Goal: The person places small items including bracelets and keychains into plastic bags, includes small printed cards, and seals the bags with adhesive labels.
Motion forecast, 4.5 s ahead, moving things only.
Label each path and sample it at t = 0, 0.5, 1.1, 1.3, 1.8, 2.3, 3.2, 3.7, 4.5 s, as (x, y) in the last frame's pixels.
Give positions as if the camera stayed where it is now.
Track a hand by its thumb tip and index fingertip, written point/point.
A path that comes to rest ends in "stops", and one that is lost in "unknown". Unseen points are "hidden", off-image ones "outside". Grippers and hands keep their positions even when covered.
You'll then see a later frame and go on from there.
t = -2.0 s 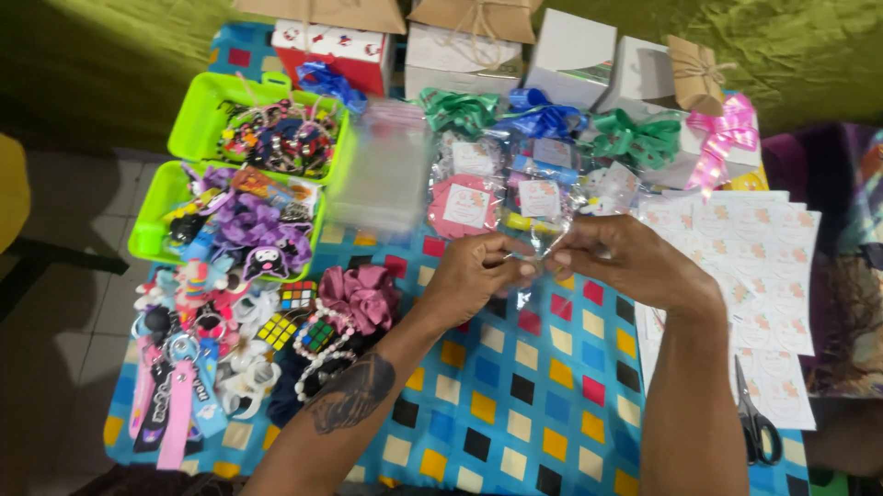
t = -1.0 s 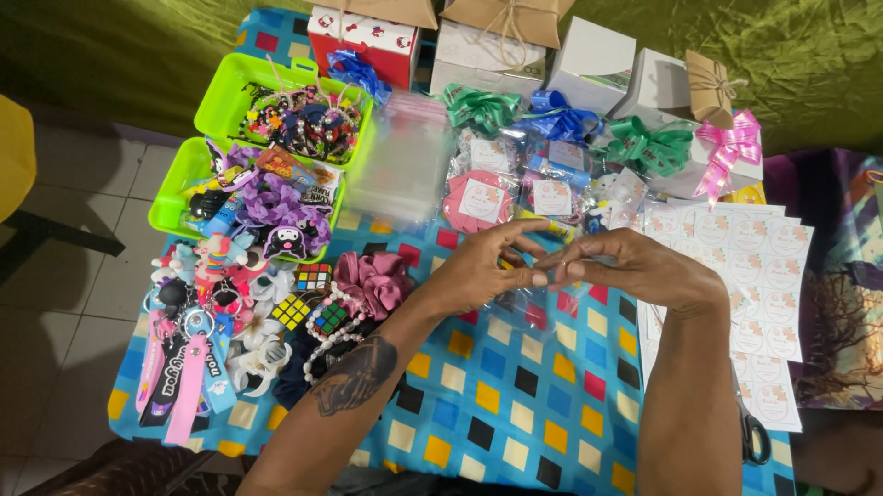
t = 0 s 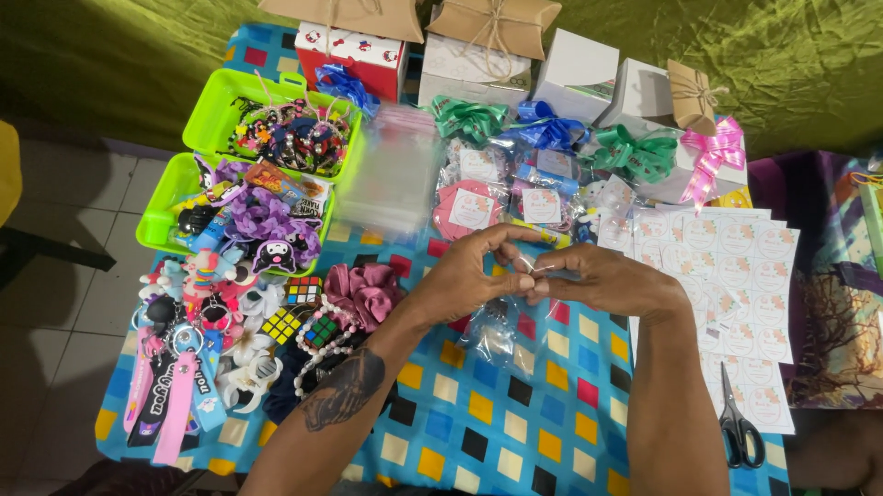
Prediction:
clear plastic bag: (508, 320) (519, 332) (513, 332) (519, 335) (524, 336) (523, 329) (520, 339) (527, 345) (501, 361)
left hand: (534, 284)/(539, 235) (529, 280)/(528, 271) (526, 278)/(511, 278) (530, 279)/(518, 277) (527, 283)/(527, 276) (521, 272)/(523, 267) (514, 288)/(512, 280) (527, 287)/(518, 286) (499, 302)/(501, 293)
right hand: (531, 286)/(506, 281) (533, 283)/(523, 299) (543, 262)/(534, 266) (546, 247)/(537, 244) (517, 271)/(506, 257) (541, 263)/(530, 247) (474, 299)/(471, 291) (474, 302)/(473, 299) (463, 311)/(466, 306)

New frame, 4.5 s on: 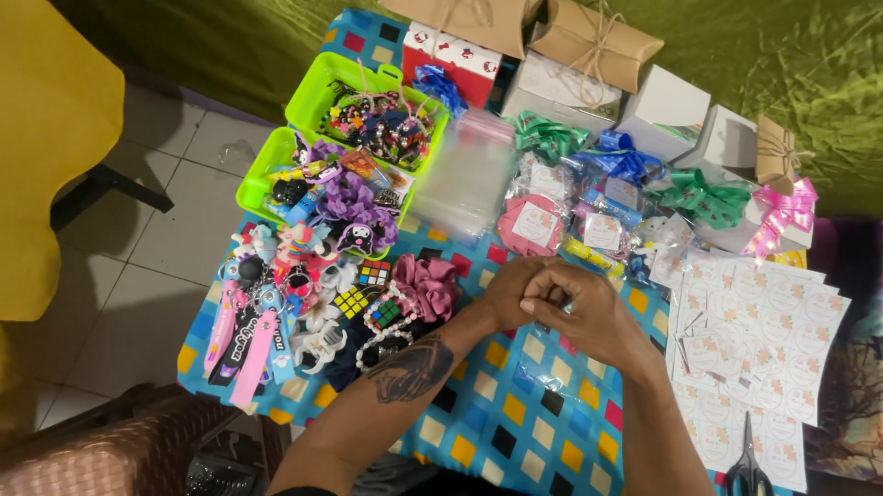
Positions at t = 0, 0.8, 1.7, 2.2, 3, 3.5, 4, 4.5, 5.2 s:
clear plastic bag: (549, 358) (547, 354) (576, 322) (583, 323) (580, 326) (587, 335) (589, 336) (587, 334) (582, 315)
purple scrunchie with cartoon charm: (370, 231) (370, 231) (370, 231) (407, 219) (496, 224) (677, 254) (653, 251) (650, 245) (640, 257)
left hand: (556, 300)/(559, 292) (551, 300)/(551, 299) (578, 291)/(571, 287) (583, 290)/(581, 287) (584, 285)/(579, 288) (591, 284)/(592, 284) (597, 281)/(592, 285) (590, 280)/(590, 282) (587, 267)/(586, 271)
right hand: (527, 304)/(529, 298) (516, 303)/(519, 303) (394, 247)/(396, 221) (420, 219)/(424, 209) (507, 212)/(495, 198) (683, 251)/(667, 216) (635, 259)/(636, 221) (630, 259)/(630, 219) (636, 268)/(628, 246)

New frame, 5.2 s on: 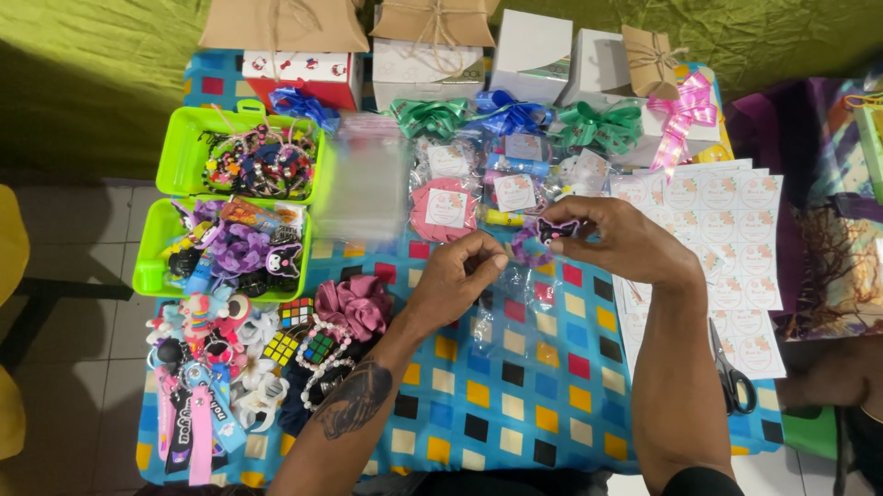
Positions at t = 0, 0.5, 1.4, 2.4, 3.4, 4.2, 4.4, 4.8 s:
clear plastic bag: (513, 310) (504, 316) (505, 320) (494, 281) (495, 290) (493, 289) (494, 286) (508, 260)
purple scrunchie with cartoon charm: (542, 240) (523, 269) (514, 293) (510, 259) (499, 274) (500, 285) (500, 285) (510, 268)
left hand: (504, 259)/(506, 262) (503, 260)/(502, 262) (507, 258)/(503, 256) (505, 258)/(509, 224) (503, 254)/(506, 226) (499, 259)/(507, 225) (499, 253)/(503, 223) (500, 259)/(508, 238)
right hand: (548, 247)/(537, 225) (531, 259)/(522, 252) (517, 287)/(512, 280) (528, 248)/(526, 247) (524, 255)/(518, 259) (519, 262)/(514, 256) (521, 264)/(516, 260) (533, 257)/(529, 250)

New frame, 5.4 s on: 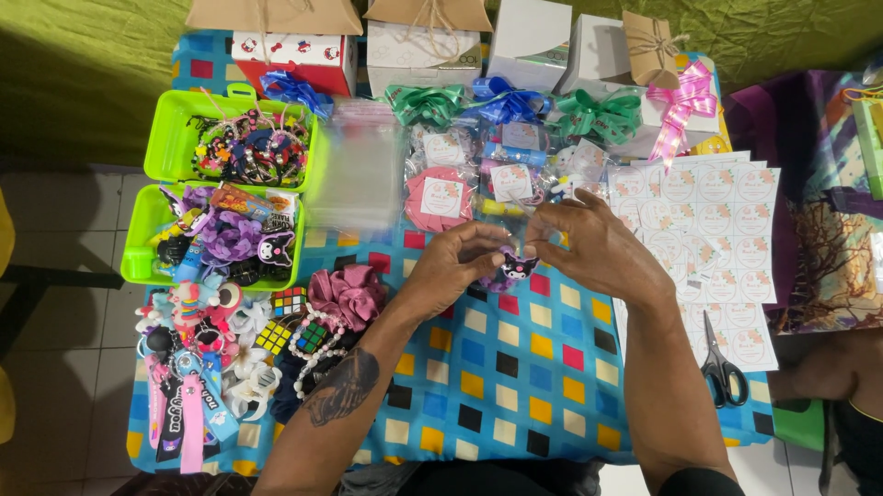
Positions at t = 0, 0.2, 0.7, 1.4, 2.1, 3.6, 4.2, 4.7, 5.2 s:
clear plastic bag: (508, 255) (510, 252) (511, 247) (513, 223) (510, 234) (527, 234) stops
purple scrunchie with cartoon charm: (508, 270) (507, 268) (508, 265) (504, 241) (497, 240) (507, 242) stops
left hand: (506, 259)/(510, 230) (507, 257)/(507, 230) (502, 248)/(504, 230) (495, 244)/(499, 209) (491, 235)/(497, 218) (503, 235)/(509, 216) stops
right hand: (534, 248)/(526, 242) (535, 253)/(531, 248) (545, 237)/(543, 231) (547, 219)/(551, 217) (671, 249)/(678, 239) (622, 200)/(624, 165) (624, 184)/(631, 178) (603, 200)/(614, 186) (625, 185)/(640, 159)

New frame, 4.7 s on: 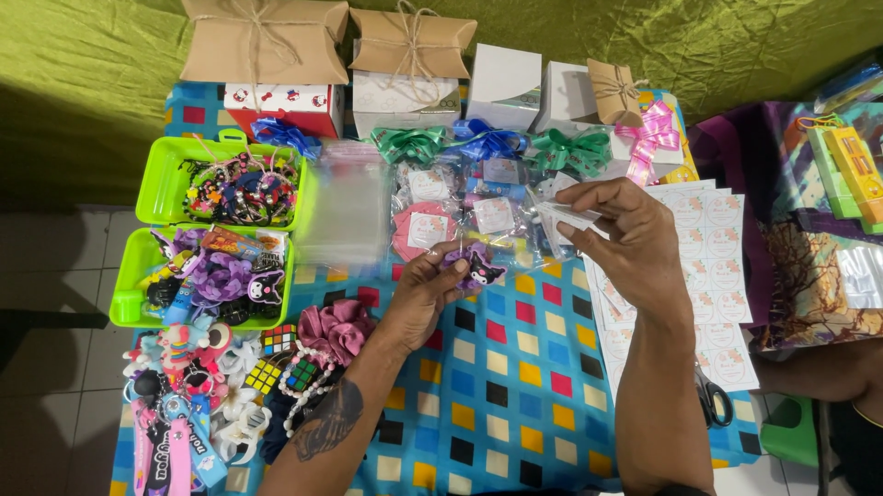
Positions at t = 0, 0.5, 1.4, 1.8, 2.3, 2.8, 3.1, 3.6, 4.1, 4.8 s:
small printed card: (568, 220) (584, 205) (562, 231) (525, 245) (530, 243) (494, 230) (490, 230) (466, 245) (485, 260) (486, 235)
left hand: (467, 262)/(473, 240) (470, 261)/(477, 243) (446, 249)/(474, 246) (432, 245)/(476, 248) (446, 246)/(471, 238) (469, 269)/(474, 239) (472, 275)/(471, 238) (479, 279)/(479, 248) (474, 278)/(474, 253) (472, 275)/(470, 243)
right hand: (566, 228)/(575, 214) (588, 213)/(599, 188) (579, 225)/(576, 217) (566, 224)/(543, 234) (558, 236)/(541, 232) (533, 247)/(512, 221) (528, 245)/(508, 220) (501, 266)/(476, 233) (512, 265)/(493, 247) (529, 254)/(503, 230)

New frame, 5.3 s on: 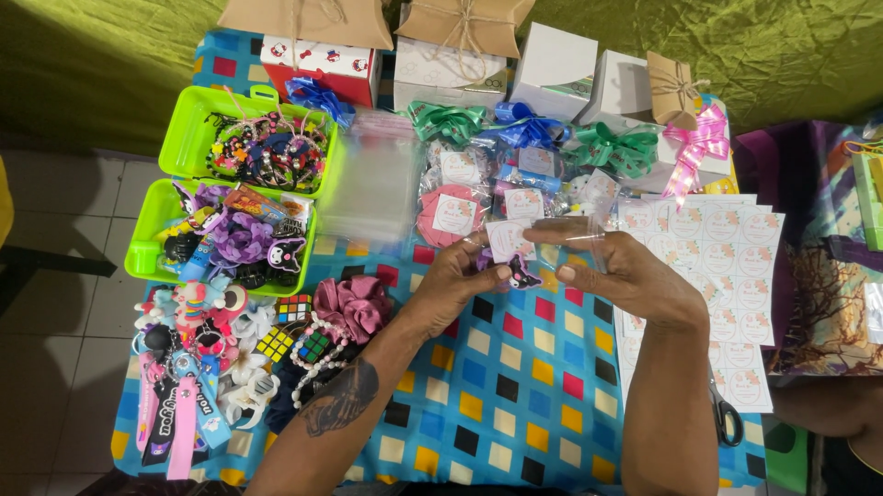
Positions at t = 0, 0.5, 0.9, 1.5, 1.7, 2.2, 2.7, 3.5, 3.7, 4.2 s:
clear plastic bag: (538, 251) (537, 246) (529, 251) (506, 231) (506, 238) (525, 267) (521, 266) (531, 256) (529, 255) (528, 269)
purple scrunchie with cartoon charm: (508, 267) (508, 263) (509, 264) (491, 244) (506, 248) (537, 279) (526, 276) (537, 261) (536, 260) (538, 276)
small printed card: (510, 241) (505, 239) (490, 244) (458, 223) (478, 236) (510, 281) (499, 278) (513, 270) (510, 269) (511, 282)
left hand: (513, 270)/(515, 237) (515, 269)/(516, 236) (513, 263)/(518, 247) (479, 229)/(487, 216) (485, 231)/(491, 222) (507, 253)/(512, 241) (502, 244)/(503, 241) (506, 251)/(509, 239) (507, 252)/(512, 234) (509, 248)/(512, 249)
right hand: (554, 267)/(523, 234) (546, 265)/(518, 232) (534, 270)/(513, 228) (550, 251)/(548, 232) (547, 225)/(540, 224) (556, 248)/(558, 242) (547, 257)/(551, 245) (566, 256)/(567, 236) (565, 254)/(562, 235) (578, 251)/(568, 252)

